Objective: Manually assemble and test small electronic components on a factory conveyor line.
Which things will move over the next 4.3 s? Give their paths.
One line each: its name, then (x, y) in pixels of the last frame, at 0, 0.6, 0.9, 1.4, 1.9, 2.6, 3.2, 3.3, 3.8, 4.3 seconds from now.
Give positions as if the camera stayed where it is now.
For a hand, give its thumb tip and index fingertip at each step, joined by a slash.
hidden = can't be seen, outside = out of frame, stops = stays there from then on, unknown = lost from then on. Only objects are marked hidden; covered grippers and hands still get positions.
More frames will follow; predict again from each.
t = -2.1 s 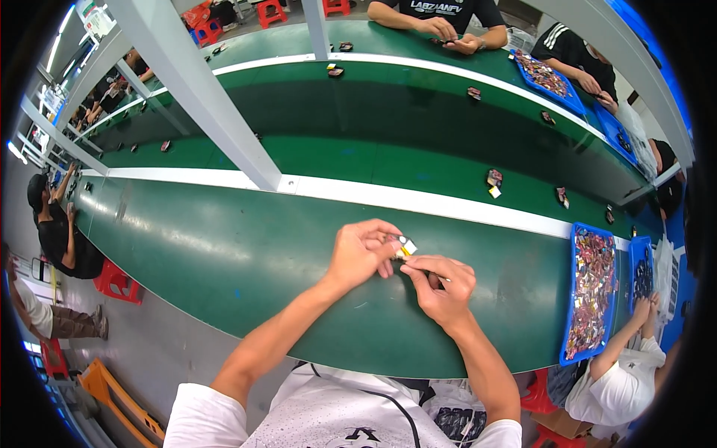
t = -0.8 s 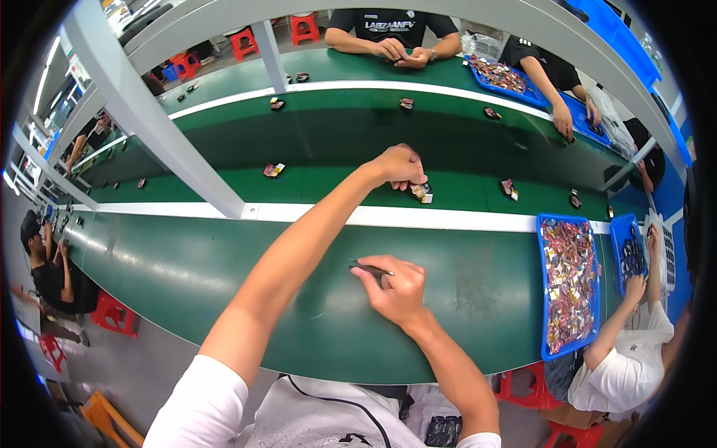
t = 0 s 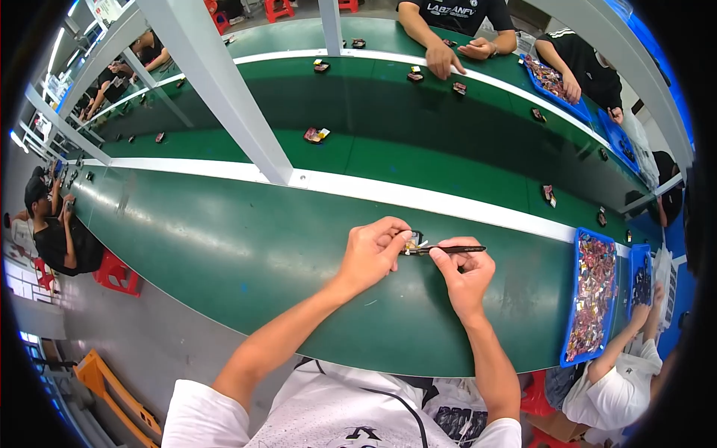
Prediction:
black tweezers: (450, 250) (448, 251) (454, 248) (453, 250) (456, 258) (453, 265) (451, 268) stops
right hand: (435, 249)/(442, 246) (432, 253)/(439, 248) (437, 251)/(441, 246) (436, 252)/(441, 247) (435, 256)/(442, 253) (431, 260)/(437, 258) (429, 263)/(435, 261) stops

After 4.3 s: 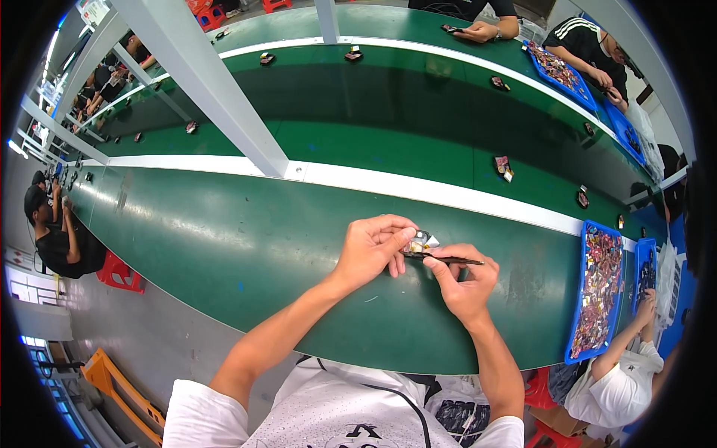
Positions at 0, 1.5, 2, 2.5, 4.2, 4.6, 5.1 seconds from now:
black tweezers: (450, 259) (438, 252) (438, 250) (452, 244) (459, 240) (460, 240) (455, 255)
small black electronic module with battery: (420, 243) hidden (321, 127) stops
small black electronic module with battery: (503, 168) (503, 168) (488, 164) (459, 210) (421, 233) stops
left hand: (409, 232)/(416, 230) (359, 107)/(349, 106) (465, 150)/(456, 144) (425, 186)/(420, 187) (414, 227)/(417, 222) stops
right hand: (429, 257)/(436, 252) (426, 248)/(435, 247) (426, 246)/(436, 245) (433, 245)/(442, 238) (440, 242)/(445, 237) (440, 242)/(445, 237) (434, 249)/(441, 246)

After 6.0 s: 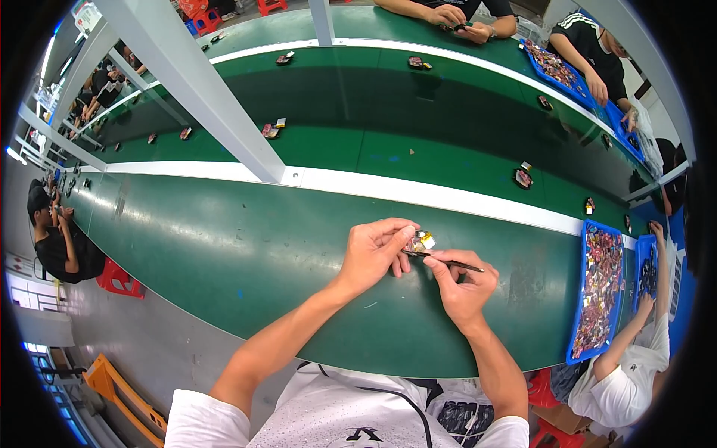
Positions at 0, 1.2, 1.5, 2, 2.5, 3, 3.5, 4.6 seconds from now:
black tweezers: (450, 262) (442, 269) (442, 269) (444, 268) (442, 275) (432, 268) (441, 254) (457, 243)
small black electronic module with battery: (420, 243) (421, 247) (421, 248) (425, 247) (422, 249) (428, 242) hidden (296, 128)
small black electronic module with battery: (523, 176) (523, 176) (523, 176) (523, 176) (523, 176) (523, 176) (523, 176) (400, 241)
left hand: (410, 230)/(417, 230) (409, 231)/(415, 233) (410, 233)/(416, 233) (415, 246)/(421, 234) (412, 241)/(419, 231) (405, 225)/(407, 218) (367, 108)/(358, 106) (403, 233)/(395, 232)
right hand: (431, 256)/(439, 253) (424, 264)/(433, 260) (425, 264)/(432, 263) (428, 263)/(432, 263) (428, 265)/(430, 267) (421, 260)/(424, 261) (429, 249)/(436, 248) (437, 247)/(445, 245)

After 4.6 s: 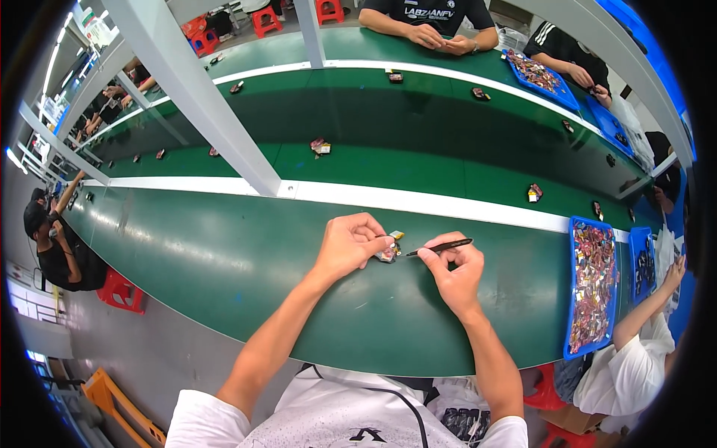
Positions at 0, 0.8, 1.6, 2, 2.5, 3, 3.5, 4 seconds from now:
black tweezers: (441, 246) (439, 252) (447, 248) (444, 265) (443, 268) (442, 263) (438, 263) (433, 267)
left hand: (390, 239)/(382, 240) (396, 248)/(389, 246) (399, 244)/(405, 240) stops
right hand: (422, 251)/(429, 248) (419, 257)/(425, 253) (429, 254)/(433, 248) (422, 261)/(429, 259) (420, 263)/(427, 263) (419, 262)/(425, 260) (418, 262)/(423, 259) (413, 265)/(420, 259)

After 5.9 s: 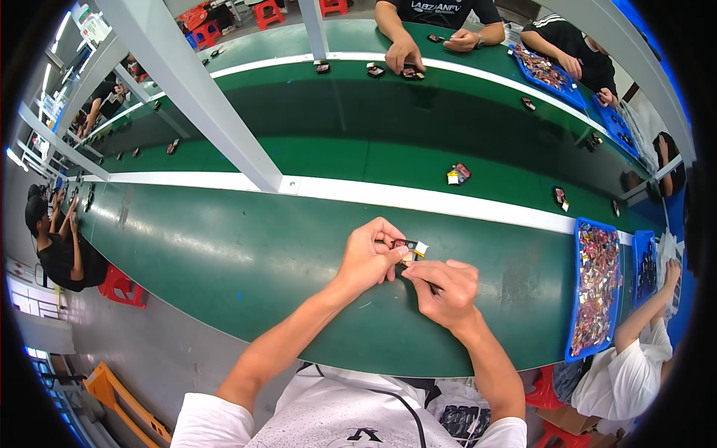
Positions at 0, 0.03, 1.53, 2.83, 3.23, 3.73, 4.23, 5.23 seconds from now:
black tweezers: (431, 284) (431, 284) (430, 260) (447, 250) (443, 252) (449, 248) (450, 249) (450, 260)
small black electronic module with battery: (410, 251) (410, 252) (262, 138) stops
small black electronic module with battery: (458, 175) (458, 175) (406, 188) (409, 242) (410, 242) (412, 245) stops
left hand: (405, 249)/(401, 240) (404, 249)/(401, 240) (398, 183)/(390, 180) (401, 240)/(402, 233) (402, 242)/(403, 232) (404, 244)/(406, 234) (404, 244)/(407, 234) (403, 241)/(412, 237)
right hand: (411, 270)/(412, 274) (411, 270)/(412, 273) (418, 258)/(426, 256) (429, 252)/(435, 247) (427, 253)/(434, 248) (431, 251)/(436, 246) (430, 252)/(435, 248) (427, 258)/(433, 256)

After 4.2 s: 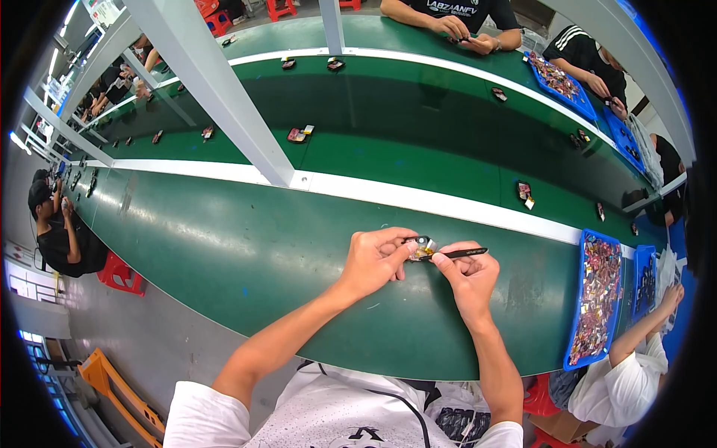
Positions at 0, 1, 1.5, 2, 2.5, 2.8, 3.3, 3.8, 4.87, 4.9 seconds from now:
black tweezers: (458, 253) (458, 265) (456, 266) (454, 265) (448, 266) (446, 267) (448, 274) (449, 259) stops
small black electronic module with battery: (421, 249) (423, 251) (422, 252) (422, 251) (420, 250) (420, 251) (421, 251) (403, 201) (348, 140) (348, 140)
small black electronic module with battery: (524, 194) (524, 194) (524, 194) (524, 194) (524, 194) (524, 194) (524, 194) (524, 194) (448, 181) (448, 182)
left hand: (412, 245)/(415, 236) (412, 243)/(421, 239) (412, 242)/(421, 238) (410, 240)/(419, 238) (409, 239)/(417, 236) (409, 241)/(418, 237) (414, 250)/(418, 241) (394, 198)/(393, 191) (442, 173)/(434, 169) (440, 173)/(433, 170)
right hand: (437, 255)/(443, 251) (435, 261)/(441, 260) (434, 262)/(440, 261) (434, 261)/(441, 259) (430, 263)/(437, 258) (429, 264)/(435, 262) (427, 267)/(431, 267) (433, 255)/(441, 254) stops

